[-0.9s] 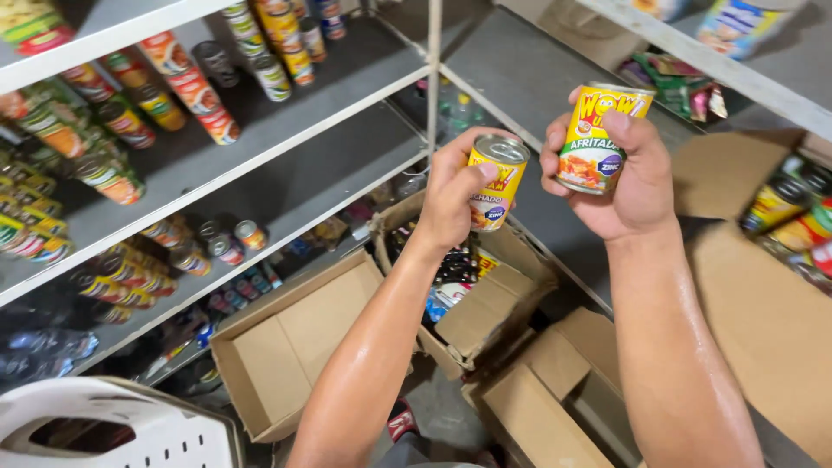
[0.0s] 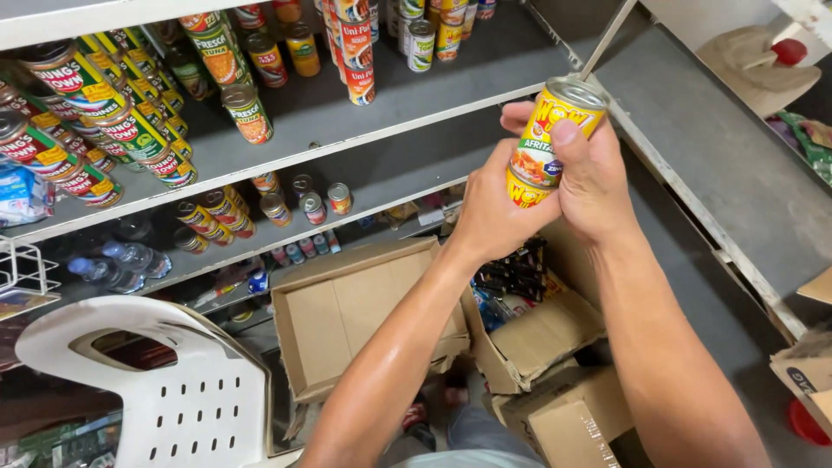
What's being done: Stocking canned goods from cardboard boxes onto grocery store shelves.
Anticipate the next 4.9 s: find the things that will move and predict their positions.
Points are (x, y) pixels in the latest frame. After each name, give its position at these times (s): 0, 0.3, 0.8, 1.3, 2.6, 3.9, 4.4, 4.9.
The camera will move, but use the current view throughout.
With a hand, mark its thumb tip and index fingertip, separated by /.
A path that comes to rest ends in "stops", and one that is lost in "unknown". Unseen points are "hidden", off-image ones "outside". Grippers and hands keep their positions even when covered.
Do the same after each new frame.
yellow Wow Ulam Mechado can: (529, 189) (495, 185) (495, 95) (463, 63) (455, 54) (463, 61) stops
yellow Wow Ulam Afritada can: (556, 133) (506, 106) (507, 36) (470, 18) (459, 12) (474, 14) stops
left hand: (562, 189)/(538, 151) (475, 145)/(494, 126) (479, 61)/(482, 54) (441, 29)/(460, 23) (428, 39)/(447, 36) outside outside outside
right hand: (567, 126)/(544, 94) (496, 151)/(496, 123) (502, 74)/(501, 61) (466, 49)/(470, 39) (455, 60)/(460, 36) outside outside outside

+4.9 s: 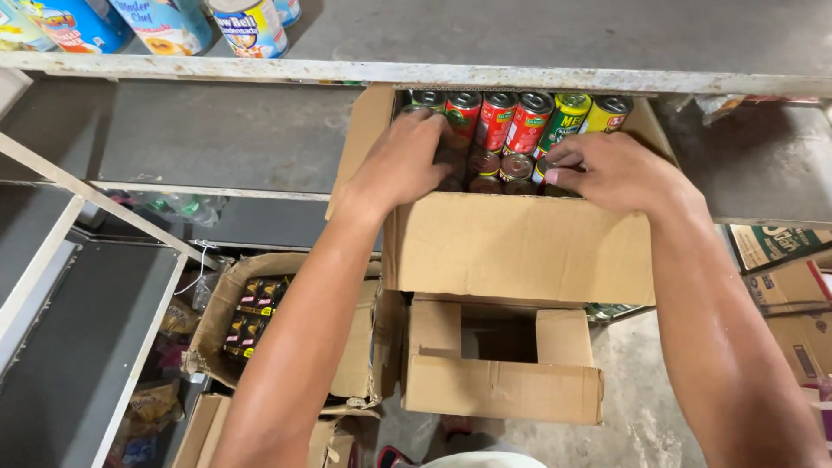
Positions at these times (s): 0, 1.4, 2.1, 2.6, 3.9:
yellow Wow Ulam can: hidden hidden (499, 157) (341, 165) outside
yellow 555 Spanish-style sardines can: (605, 118) (596, 127) (569, 157) (464, 135) outside
left hand: (445, 165)/(442, 129) (431, 152)/(418, 108) (497, 167)/(494, 122) (267, 113)/(349, 112) outside
right hand: (550, 170)/(553, 152) (619, 136)/(611, 117) (565, 175)/(582, 116) (508, 80)/(457, 96) outside

